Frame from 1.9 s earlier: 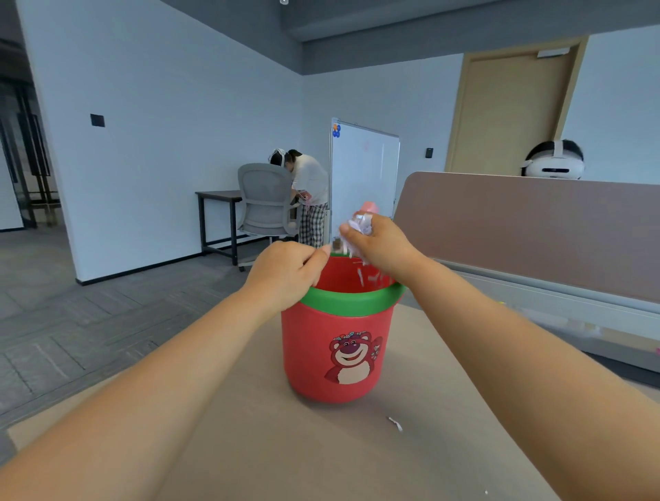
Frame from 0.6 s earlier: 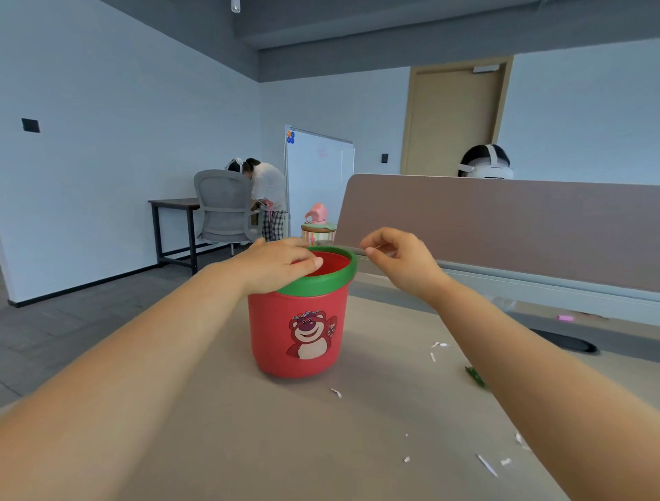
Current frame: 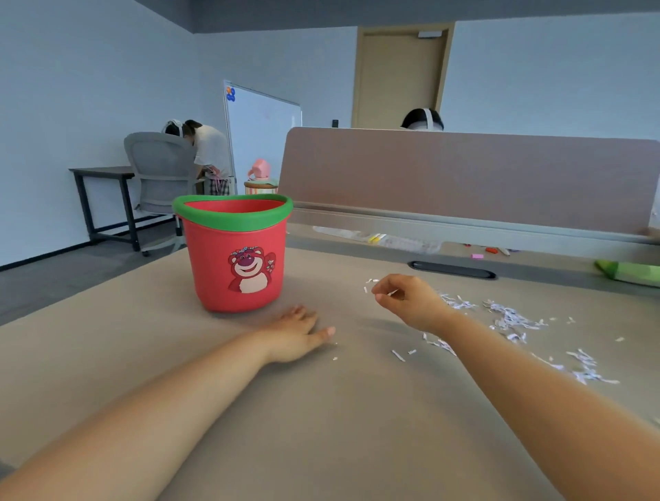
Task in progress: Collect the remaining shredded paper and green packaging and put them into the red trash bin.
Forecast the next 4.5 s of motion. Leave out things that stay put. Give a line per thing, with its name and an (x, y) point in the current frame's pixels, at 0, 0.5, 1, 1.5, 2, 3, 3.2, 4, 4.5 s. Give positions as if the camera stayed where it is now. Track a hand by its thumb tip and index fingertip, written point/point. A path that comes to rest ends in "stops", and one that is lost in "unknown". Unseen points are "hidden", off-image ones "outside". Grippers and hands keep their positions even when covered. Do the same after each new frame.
white shredded paper: (507, 322) (507, 322) (524, 330) (518, 332) (507, 330) (502, 333) (508, 326) (481, 328) (471, 321)
left hand: (332, 330)/(316, 310) (438, 391)/(422, 321) (519, 379)/(520, 332) (492, 354)/(489, 326) (483, 341)/(483, 316) (474, 334)/(481, 319) (474, 333)/(480, 314) (387, 271)/(381, 266) (405, 270)/(406, 260)
right hand: (375, 294)/(371, 294) (520, 350)/(528, 335) (588, 349)/(585, 324) (530, 328)/(528, 317) (546, 326)/(544, 314) (612, 341)/(632, 344) (533, 331)/(522, 322) (456, 294)/(453, 283) (432, 273)/(421, 270)

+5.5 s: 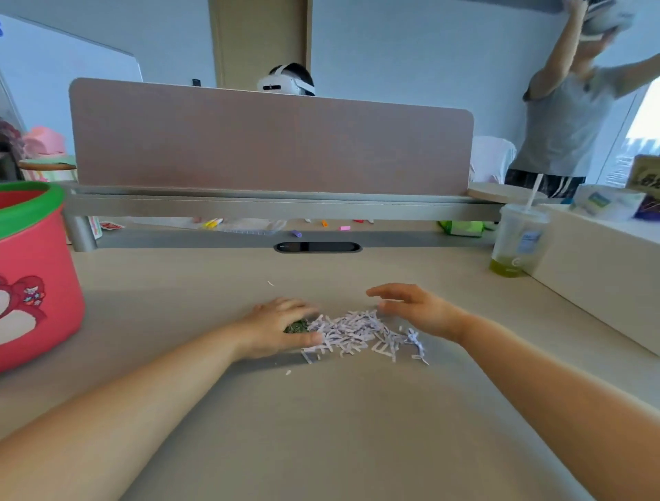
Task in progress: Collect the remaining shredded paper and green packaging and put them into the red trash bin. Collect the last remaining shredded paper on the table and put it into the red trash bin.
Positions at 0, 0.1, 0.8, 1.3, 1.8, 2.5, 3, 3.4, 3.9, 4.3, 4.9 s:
green plastic wrapper: (297, 327) (305, 341) (324, 342) (240, 270) outside hidden hidden hidden hidden hidden hidden
white shredded paper: (356, 333) (357, 334) (350, 339) (289, 261) (46, 136) outside outside (41, 261) (174, 316) (255, 349) (358, 348)
left hand: (323, 339)/(321, 305) (330, 362)/(332, 313) (341, 345)/(327, 338) (248, 274)/(237, 276) outside outside outside outside outside (127, 324)/(127, 306) (341, 362)/(321, 314)
right hand: (374, 306)/(361, 295) (389, 333)/(381, 299) (350, 324)/(353, 318) (285, 249)/(296, 263) (65, 126)/(82, 150) outside outside outside outside (167, 262)/(155, 259) (400, 299)/(391, 289)

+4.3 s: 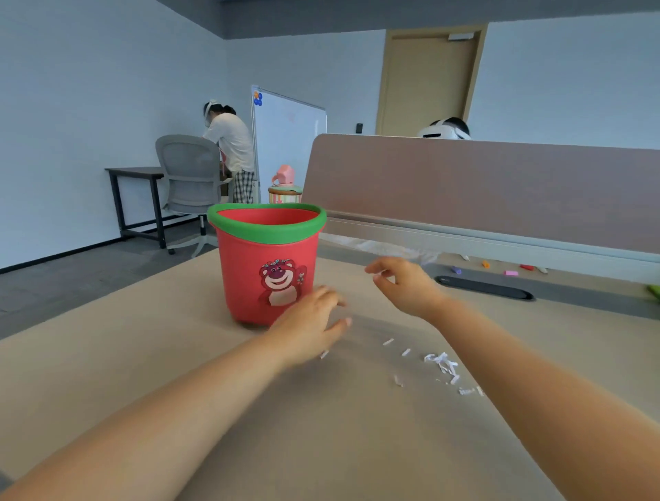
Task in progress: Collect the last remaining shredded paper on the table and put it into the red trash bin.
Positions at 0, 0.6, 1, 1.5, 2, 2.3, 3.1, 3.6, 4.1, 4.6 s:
white shredded paper: (443, 367) (554, 400) (512, 391) (517, 398) (518, 398) (512, 396) (498, 384) (403, 248) (280, 212) (266, 237)
left hand: (349, 315)/(345, 301) (531, 410)/(503, 355) (490, 350)/(482, 313) (464, 346)/(485, 333) (495, 392)/(511, 370) (493, 412)/(481, 358) (512, 375)/(495, 371) (410, 241)/(398, 244) (278, 204)/(269, 205) (269, 212)/(264, 218)
right hand: (377, 274)/(365, 270) (612, 367)/(595, 352) (550, 399)/(534, 370) (535, 372)/(508, 361) (564, 390)/(536, 378) (596, 444)/(581, 401) (530, 375)/(533, 377) (437, 240)/(444, 250) (290, 183)/(298, 193) (277, 213)/(278, 213)

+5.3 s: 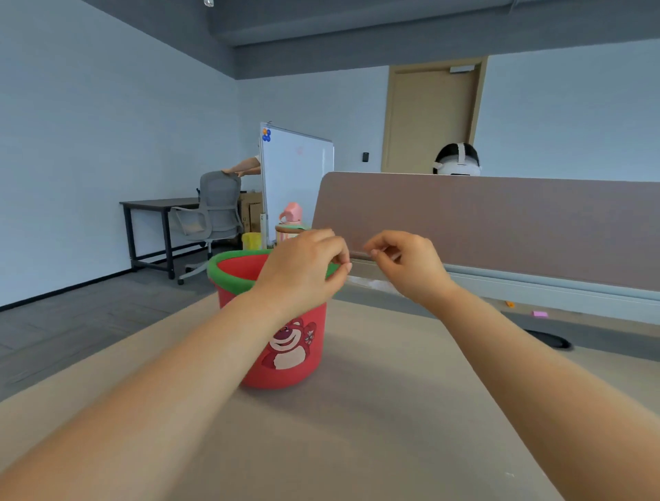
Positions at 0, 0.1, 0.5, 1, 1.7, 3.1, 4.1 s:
white shredded paper: (510, 438) (560, 471) (560, 471) (559, 467) (556, 475) (549, 464) (553, 469)
left hand: (348, 261)/(344, 264) (384, 287)/(380, 290) (515, 409)/(523, 383) (554, 474)/(540, 427) (559, 489)/(555, 479) (543, 462)/(533, 462) (515, 475)/(515, 472)
right hand: (373, 250)/(364, 251) (410, 272)/(399, 274) (601, 411)/(557, 392) (605, 454)/(553, 441) (599, 490)/(580, 475) (581, 475)/(578, 479) (577, 472)/(570, 465)

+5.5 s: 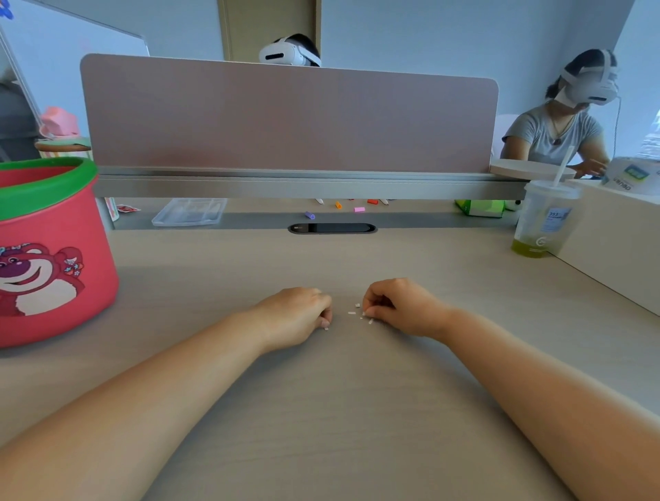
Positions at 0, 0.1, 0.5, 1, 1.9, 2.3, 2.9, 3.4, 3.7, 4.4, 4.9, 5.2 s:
white shredded paper: (359, 314) (356, 314) (359, 317) (354, 308) (328, 318) (326, 318) (326, 318) (325, 318) (305, 297) outside hidden hidden
left hand: (327, 316)/(325, 320) (333, 315)/(332, 317) (353, 307)/(354, 305) (327, 305)/(324, 311) (324, 306)/(323, 310) (324, 306)/(322, 309) (324, 306)/(321, 310) (323, 306)/(322, 310) (302, 287)/(301, 294) outside outside outside
right hand: (367, 308)/(364, 309) (367, 314)/(364, 313) (375, 308)/(372, 312) (355, 298)/(354, 298) (364, 298)/(361, 301) (358, 312)/(358, 312) (371, 303)/(368, 309) (373, 310)/(375, 319) (331, 281)/(329, 290) (1, 149)/outside (10, 177)/(9, 168) (18, 169)/(10, 164)

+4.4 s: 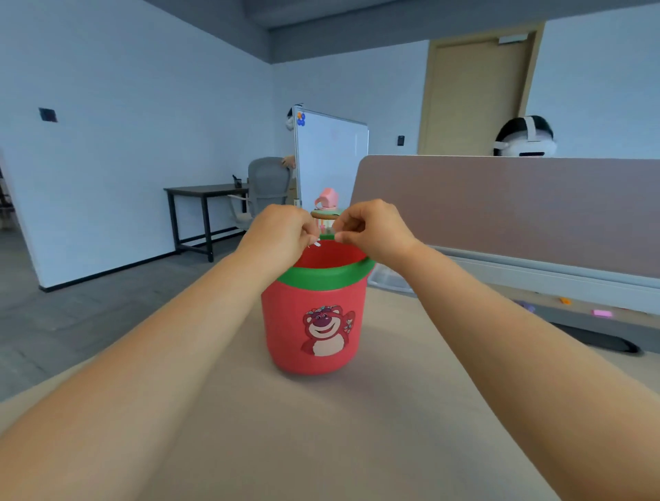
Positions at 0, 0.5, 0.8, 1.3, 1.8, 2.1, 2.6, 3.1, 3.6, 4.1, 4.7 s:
white shredded paper: (317, 243) hidden hidden hidden hidden hidden hidden outside hidden hidden hidden
left hand: (306, 231)/(314, 235) (319, 249)/(316, 248) (299, 237)/(314, 244) (296, 232)/(321, 230) (303, 245)/(319, 230) (321, 233)/(319, 242) (364, 234)/(368, 233) (572, 445)/(567, 429) (588, 469)/(592, 451) (453, 442)/(459, 427) (288, 411)/(298, 401)
right hand: (337, 236)/(336, 230) (334, 254)/(335, 247) (340, 249)/(335, 244) (346, 240)/(330, 244) (356, 247)/(344, 247) (352, 249)/(340, 249) (402, 251)/(388, 250) outside outside (533, 354)/(525, 364) (327, 244)/(316, 243)

